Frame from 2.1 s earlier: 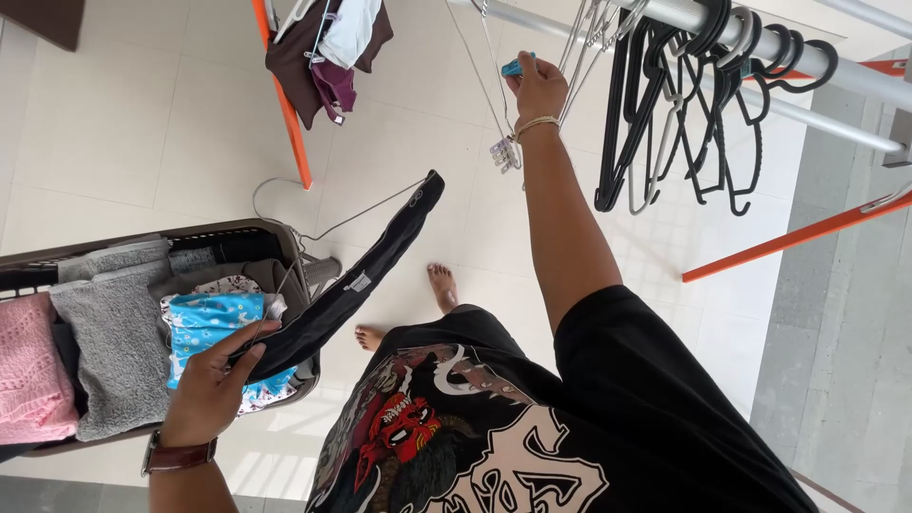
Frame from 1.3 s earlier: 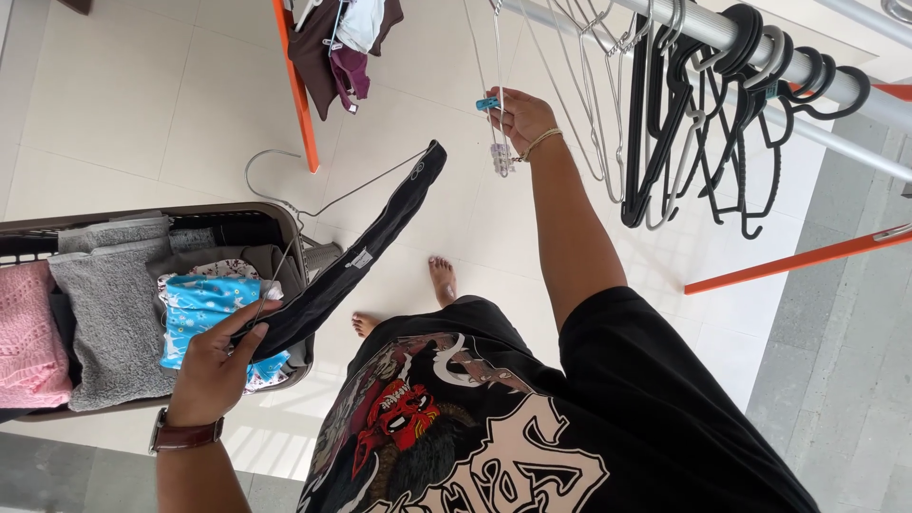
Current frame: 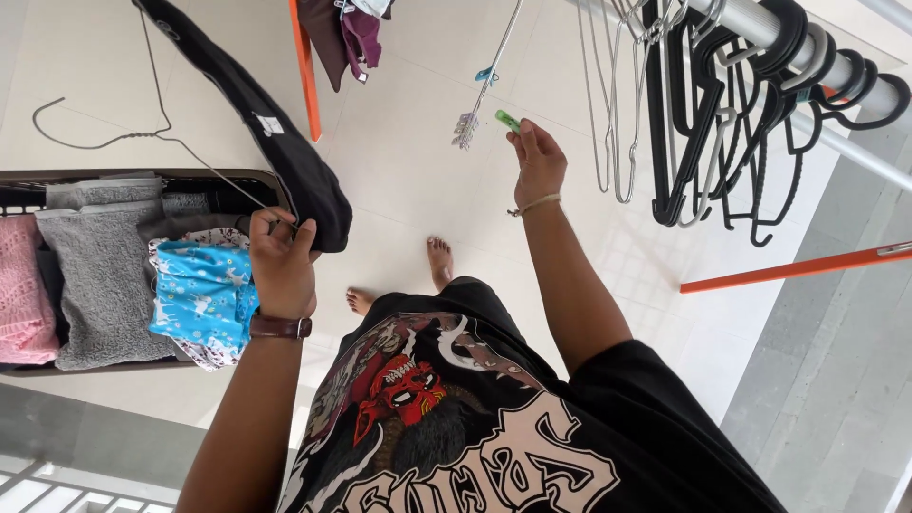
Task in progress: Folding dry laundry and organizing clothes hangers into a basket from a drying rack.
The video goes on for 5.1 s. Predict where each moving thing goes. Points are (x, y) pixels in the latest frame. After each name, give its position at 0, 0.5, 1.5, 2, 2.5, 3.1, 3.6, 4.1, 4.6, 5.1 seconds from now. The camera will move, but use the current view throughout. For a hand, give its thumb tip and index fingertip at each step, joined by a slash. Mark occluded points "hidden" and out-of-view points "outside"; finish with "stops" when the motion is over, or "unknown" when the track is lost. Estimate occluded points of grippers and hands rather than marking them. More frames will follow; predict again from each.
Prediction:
black underwear with gray waistband: (271, 131) (279, 141) (349, 227) (319, 256) (310, 263) (459, 264) (378, 263) (411, 281) (444, 267) (493, 233)
thin wire hanger: (192, 131) (202, 140) (332, 169) (317, 207) (263, 182) (473, 182) (507, 202) (529, 198) (894, 295) (793, 183)
green clothespin: (507, 121) (462, 98) (535, 94) stops
left hand: (304, 224)/(288, 225) (301, 245)/(288, 244) (277, 267)/(289, 272) (232, 305)/(241, 306) (216, 291)/(232, 292) (412, 290)/(408, 282) (369, 294)/(369, 297) (370, 281)/(368, 266) (409, 274)/(409, 253) (465, 237)/(464, 212)
right hand: (524, 123)/(525, 121) (478, 101)/(478, 103) (392, 135)/(413, 94) (393, 155)/(387, 136) (391, 218)/(377, 213) (411, 236)/(405, 242) (423, 236)/(407, 250) (577, 268)/(567, 248) outside (816, 218)/(833, 196)

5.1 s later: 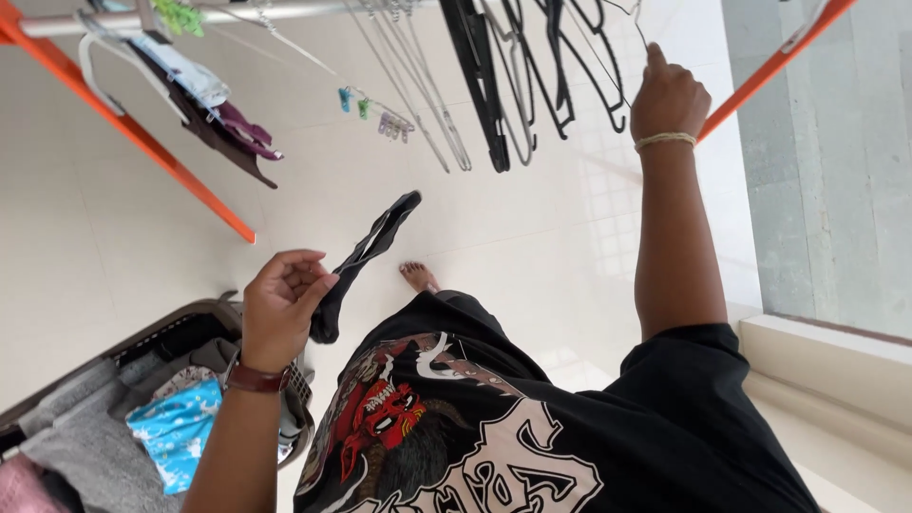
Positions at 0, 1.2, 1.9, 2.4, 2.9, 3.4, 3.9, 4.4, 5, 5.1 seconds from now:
black underwear with gray waistband: (361, 259) (159, 491) (185, 433) (231, 321) (280, 323) (218, 333) (198, 370) (183, 366) (222, 393) (186, 379)
left hand: (335, 278)/(323, 258) outside outside/(66, 510) (193, 411)/(183, 409) (206, 395)/(213, 394) (122, 416)/(117, 426) (152, 387)/(118, 376) (116, 397)/(93, 414) (185, 361)/(205, 369) (131, 372)/(161, 344)
right hand: (652, 76)/(654, 48) (293, 341)/(227, 338) (232, 322)/(221, 329) (322, 256)/(301, 240) (327, 238)/(342, 235) (300, 235)/(307, 231) (271, 325)/(248, 343) (220, 317)/(216, 311) (135, 376)/(134, 356) (128, 362)/(115, 322)

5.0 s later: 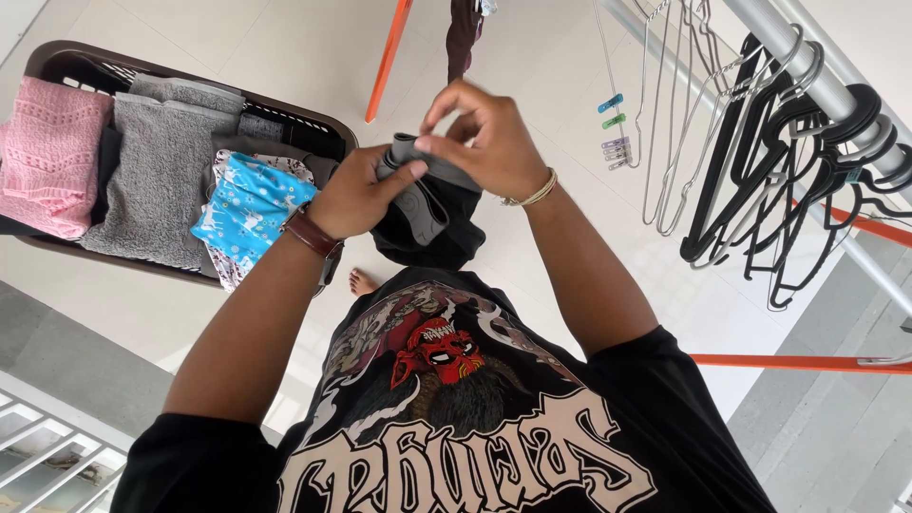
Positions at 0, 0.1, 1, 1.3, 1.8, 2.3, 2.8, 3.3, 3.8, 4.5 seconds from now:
black underwear with gray waistband: (428, 211) (424, 178) (367, 171) (346, 186) (209, 242) (1, 307) outside (71, 67) (92, 87) hidden
left hand: (424, 165)/(414, 183) (395, 136)/(407, 137) (341, 134)/(332, 132) (313, 176)/(268, 156) (222, 239)/(211, 232) outside outside (53, 146)/(33, 126) (51, 148)/(11, 121) (245, 187)/(247, 171)
right hand: (414, 142)/(429, 129) (452, 131)/(451, 96) (418, 209)/(429, 209) (385, 216)/(393, 200) (237, 246)/(211, 222) (25, 171)/outside outside (102, 87)/(77, 67) (99, 105)/(96, 92) (464, 10)/(466, 1)

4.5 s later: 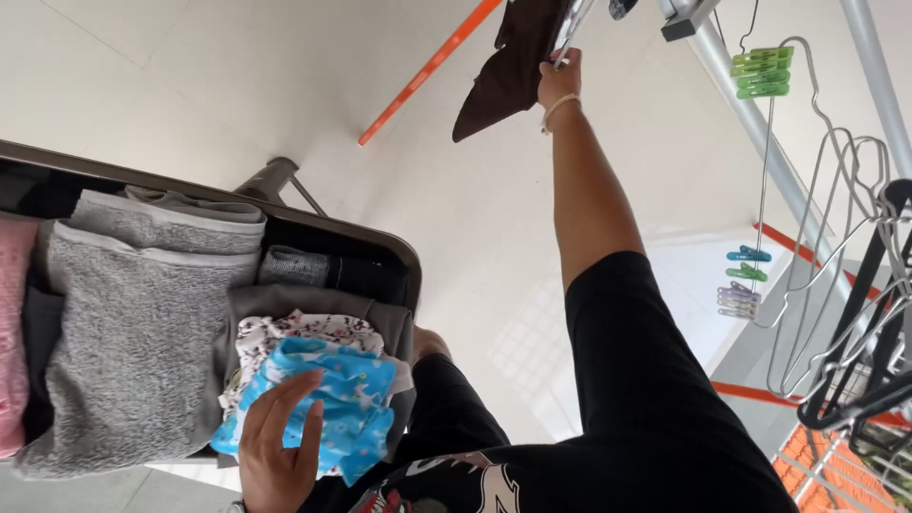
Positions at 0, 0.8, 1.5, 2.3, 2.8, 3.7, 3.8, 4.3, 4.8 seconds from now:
dark brown underwear: (510, 68) (529, 269) (458, 506) (618, 447) outside outside outside outside (754, 439)
white plastic hanger: (573, 26) (566, 294) outside outside outside outside outside outside outside
left hand: (316, 408)/(316, 380) (526, 326)/(503, 276) outside outside/(705, 509) outside outside outside outside outside
right hand: (549, 67)/(554, 59) (491, 397)/(479, 396) outside/(689, 508) (682, 508)/(665, 503) outside outside outside outside (872, 477)/(856, 483)

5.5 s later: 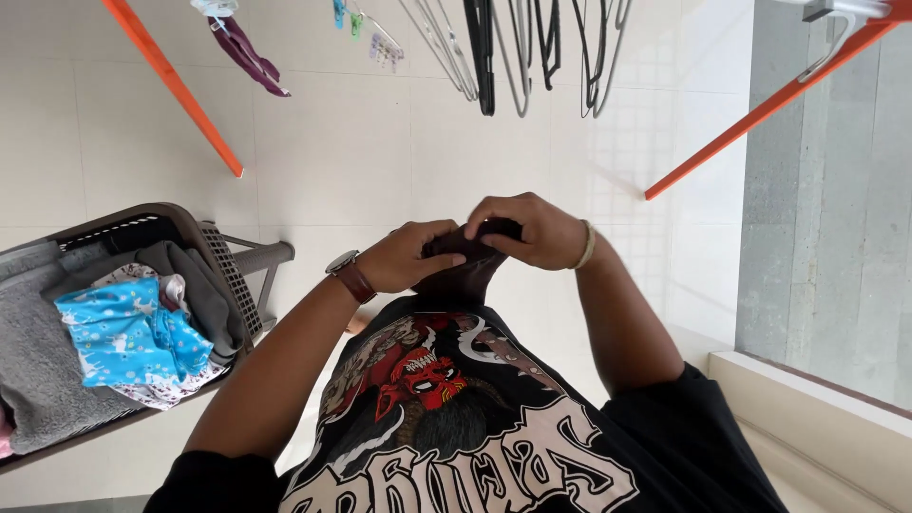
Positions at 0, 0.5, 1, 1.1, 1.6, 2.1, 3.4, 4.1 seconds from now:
dark brown underwear: (463, 268) (297, 218) (196, 316) (198, 333) (151, 382) (206, 293) (348, 288) (237, 263)
left hand: (461, 254)/(465, 253) (308, 249)/(330, 217) (115, 317)/(52, 282) (227, 388)/(150, 325) (0, 374)/(6, 389) (106, 362)/(108, 343) (266, 305)/(266, 311) (122, 294)/(110, 308)
right hand: (484, 237)/(470, 234) (342, 269)/(344, 261) (242, 295)/(252, 290) (203, 288)/(216, 296) (194, 346)/(218, 389) (301, 224)/(276, 215) (413, 254)/(396, 235) (342, 182)/(361, 184)

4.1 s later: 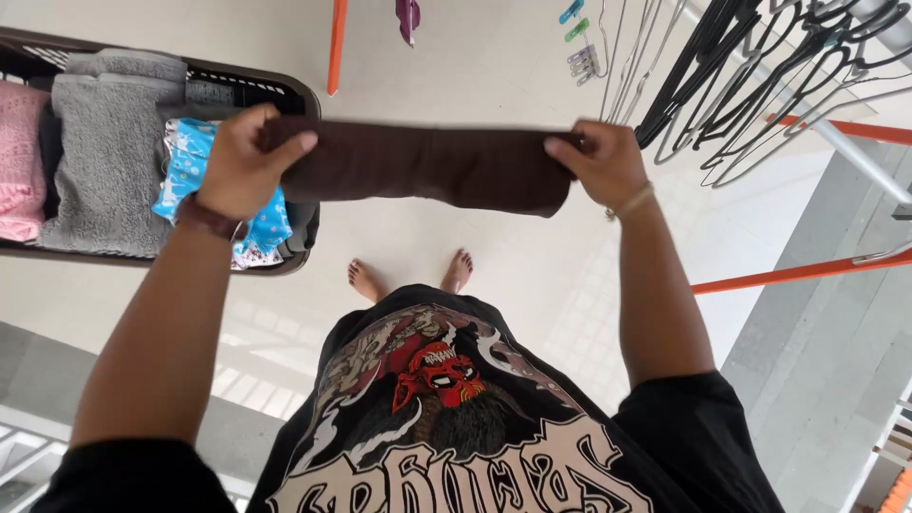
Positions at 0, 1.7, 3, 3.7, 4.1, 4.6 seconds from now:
dark brown underwear: (425, 165) outside (86, 117) (101, 127) (116, 131) (93, 110)
left hand: (313, 137)/(291, 145) outside (27, 115)/(41, 117) (55, 164)/(57, 144) (55, 147)/(56, 149) (0, 141)/(96, 182)

